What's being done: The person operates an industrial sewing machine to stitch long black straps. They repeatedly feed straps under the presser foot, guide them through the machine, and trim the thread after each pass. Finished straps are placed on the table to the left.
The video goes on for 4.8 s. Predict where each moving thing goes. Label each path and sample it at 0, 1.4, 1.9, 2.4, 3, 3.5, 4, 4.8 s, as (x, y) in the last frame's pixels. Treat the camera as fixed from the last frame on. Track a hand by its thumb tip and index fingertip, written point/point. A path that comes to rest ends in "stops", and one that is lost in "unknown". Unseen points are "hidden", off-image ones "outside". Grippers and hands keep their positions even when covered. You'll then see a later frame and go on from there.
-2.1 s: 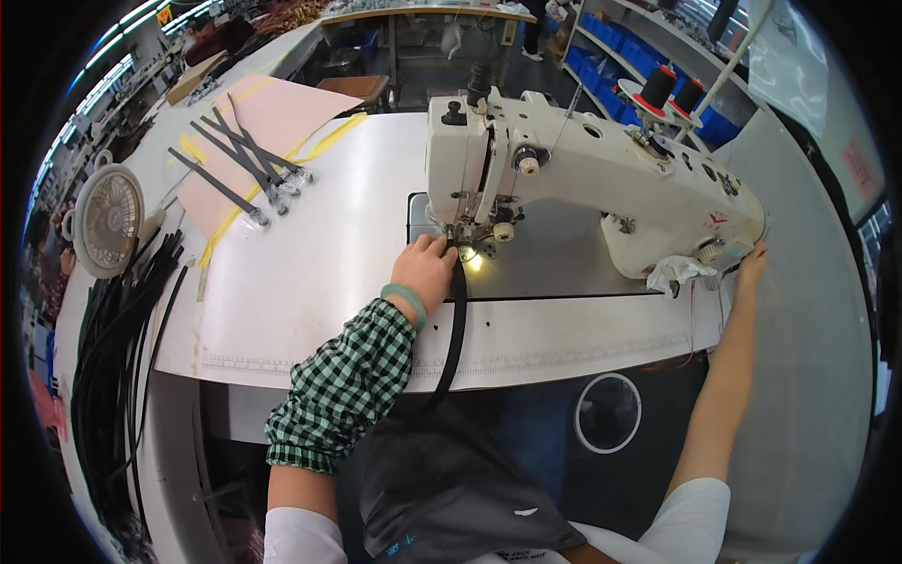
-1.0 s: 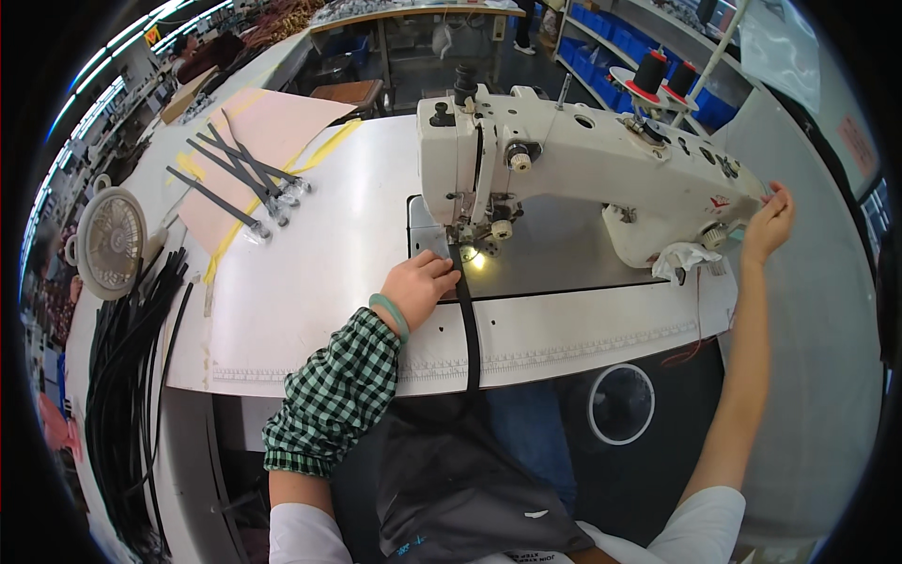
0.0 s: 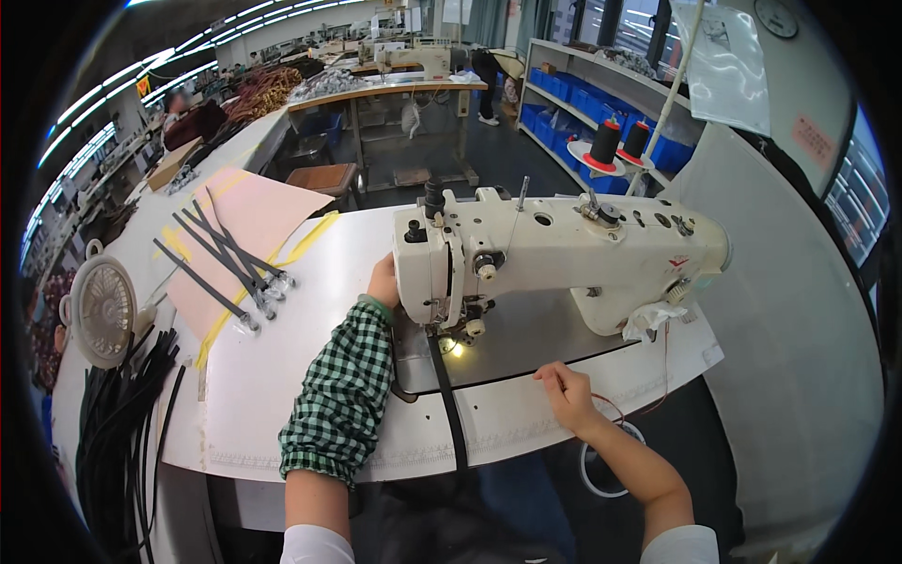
long black strap with wrapped buckle: (451, 409) (446, 392) (460, 438) (460, 444) (450, 397) (450, 388) (448, 387) (444, 383)
long black strap with wrapped buckle: hidden (372, 272) (191, 299) (155, 486) hidden hidden hidden hidden
left hand: (415, 270)/(408, 247) (381, 349)/(376, 324) (178, 335)/(176, 316) unknown
right hand: (538, 379)/(538, 375) (454, 426)/(456, 420) (457, 420)/(456, 414) (459, 420)/(458, 414) (454, 430)/(458, 423) stops

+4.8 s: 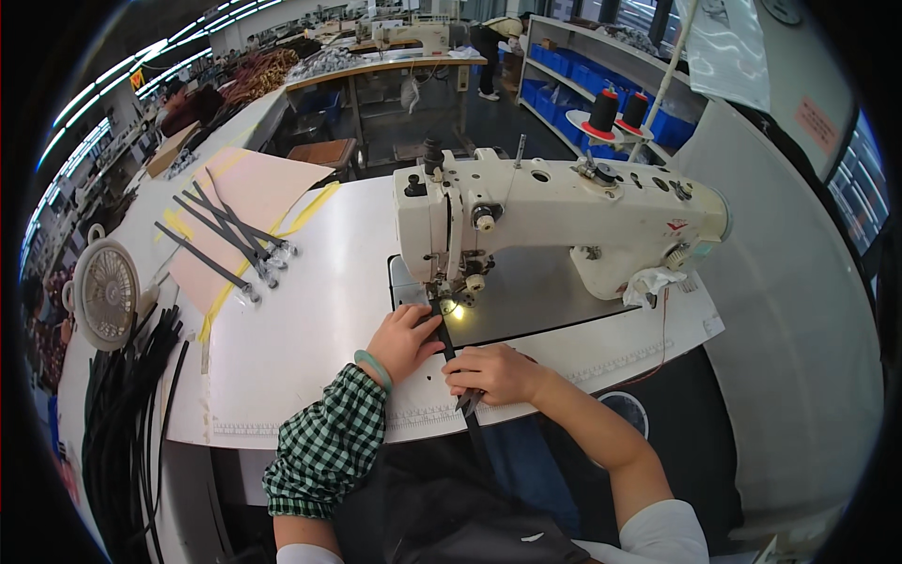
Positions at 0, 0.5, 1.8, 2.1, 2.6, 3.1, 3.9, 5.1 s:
long black strap with wrapped buckle: (447, 341) (445, 337) (438, 311) (436, 301) (434, 295) (411, 268) (376, 228) (349, 239)
thread snips on red cord: (469, 400) (469, 400) (473, 399) (486, 395) (506, 394) (682, 261) hidden hidden
right hand: (460, 391)/(462, 386) (460, 390)/(461, 384) (460, 387)/(461, 379) (472, 383)/(474, 376) (490, 381)/(492, 375) (693, 247)/(681, 238) (739, 219)/(737, 229) (733, 216)/(730, 221)

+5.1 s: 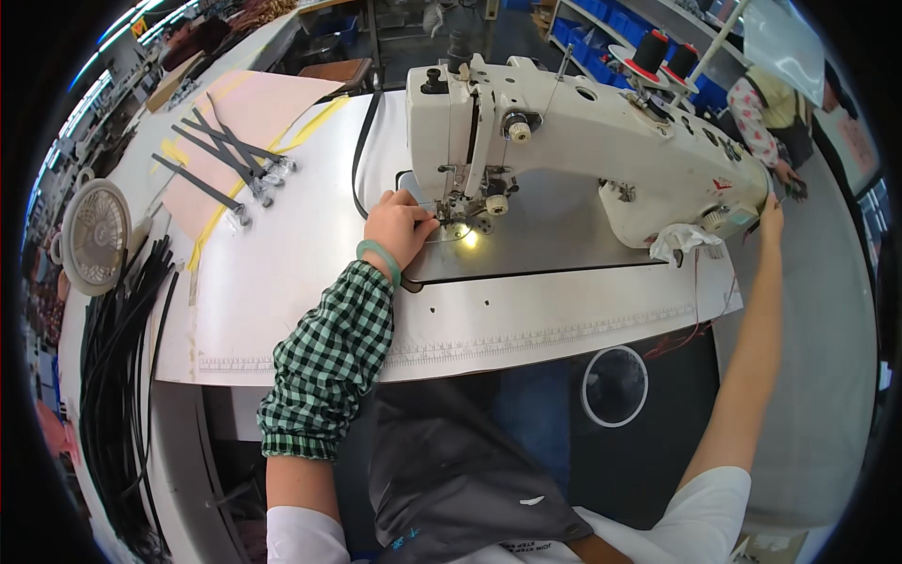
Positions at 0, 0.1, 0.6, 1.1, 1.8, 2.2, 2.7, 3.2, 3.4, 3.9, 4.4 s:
long black strap with wrapped buckle: (358, 152) (358, 151) (354, 153) (348, 183) (378, 165) (374, 166) (381, 227) (408, 342) (489, 384) (489, 384) (482, 354)
thread snips on red cord: hidden hidden hidden hidden hidden hidden (554, 302) (489, 320) (491, 324) (494, 328) (494, 336)
left hand: (434, 223)/(430, 217) (432, 222)/(429, 216) (431, 221)/(427, 216) (457, 269)/(451, 260) (454, 263)/(458, 242) (454, 255)/(456, 237) (471, 321)/(471, 311) (487, 392)/(487, 370) (485, 431)/(495, 408) (498, 430)/(507, 433) (481, 387)/(461, 368)
right hand: (770, 196)/(766, 200) (768, 193)/(762, 198) (770, 182)/(767, 186) (764, 201)/(756, 207) (759, 216)/(753, 211) (763, 223)/(756, 215) (550, 290)/(544, 281) (473, 317)/(466, 305) (475, 318)/(471, 309) (476, 322)/(475, 316) (480, 330)/(476, 323)

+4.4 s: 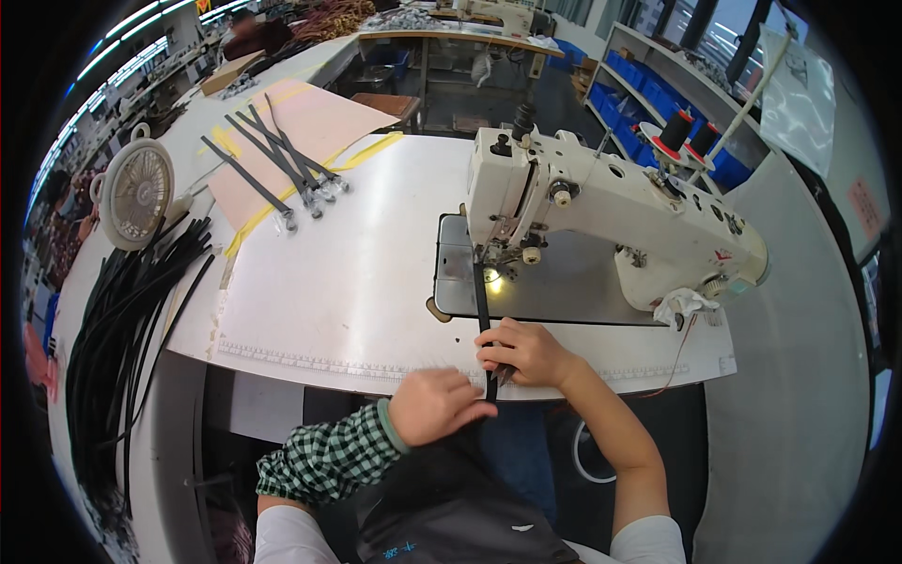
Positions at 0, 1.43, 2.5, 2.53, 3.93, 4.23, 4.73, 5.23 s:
long black strap with wrapped buckle: (492, 388) (485, 306) (483, 311) (483, 312) (480, 293) (478, 277) (475, 266) (487, 265)
thread snips on red cord: (505, 372) (508, 372) (501, 373) (501, 373) (506, 348) (506, 325) (780, 285) hidden
left hand: (489, 414)/(472, 396) (477, 315)/(483, 286) (468, 315)/(476, 285) (468, 315)/(477, 285) (467, 305)/(476, 290) (461, 298)/(476, 286) (473, 299)/(476, 281) (469, 293)/(479, 281)
right hand: (493, 366)/(491, 358) (497, 361)/(489, 352) (489, 365)/(485, 354) (488, 365)/(485, 354) (512, 340)/(487, 326) (506, 321)/(486, 304) (774, 261)/(772, 250) (766, 275)/(758, 276)

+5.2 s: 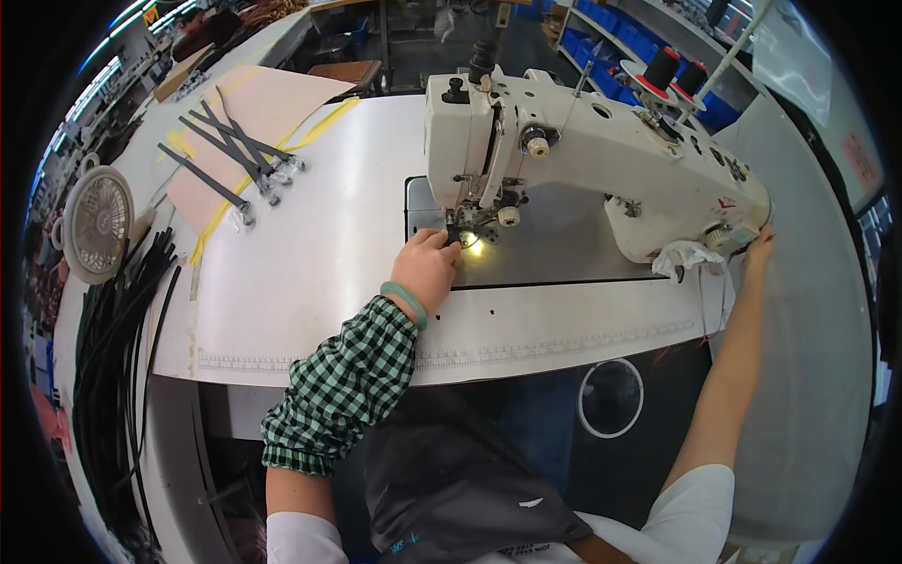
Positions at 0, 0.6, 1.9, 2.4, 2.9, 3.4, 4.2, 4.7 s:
long black strap with wrapped buckle: (452, 230) (440, 233) (445, 228) (446, 228) (445, 230) (442, 231) (438, 228) (416, 138)
sewing machine handwheel: (764, 209) (745, 201) (753, 204) (753, 204) (753, 206) (748, 204) (748, 202) (760, 204)
left hand: (438, 263)/(446, 249) (432, 258)/(441, 243) (442, 253)/(443, 242) (438, 253)/(443, 239) (438, 251)/(440, 242) (432, 255)/(435, 249) (428, 254)/(438, 239) (416, 205)/(412, 203)
right hand: (754, 215)/(745, 216) (755, 201)/(749, 206) (761, 199)/(758, 203) (761, 212)/(755, 216) (756, 218)/(746, 218) (746, 219)/(736, 220) (753, 224)/(740, 217) (760, 202)/(757, 207)

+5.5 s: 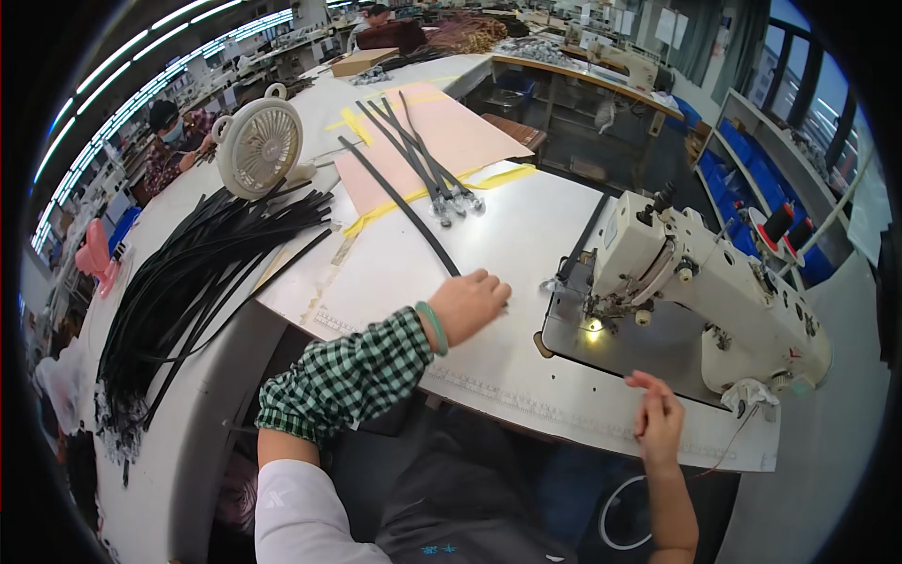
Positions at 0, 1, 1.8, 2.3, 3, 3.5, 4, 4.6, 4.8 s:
long black strap with wrapped buckle: (416, 221) (560, 388) (572, 390) (575, 395) stops
left hand: (497, 312)/(494, 299) (547, 333)/(558, 299) (560, 333)/(574, 318) (557, 336)/(578, 321) (561, 332)/(581, 317) (561, 331)/(583, 317) (557, 331)/(579, 318) stops
right hand: (659, 387)/(637, 379) (518, 486)/(515, 483) (833, 334)/(832, 342) (833, 345)/(829, 349) (827, 375)/(821, 375) (818, 386)/(814, 385) (831, 361)/(827, 366) (832, 363)/(830, 368) (826, 363)/(821, 367)

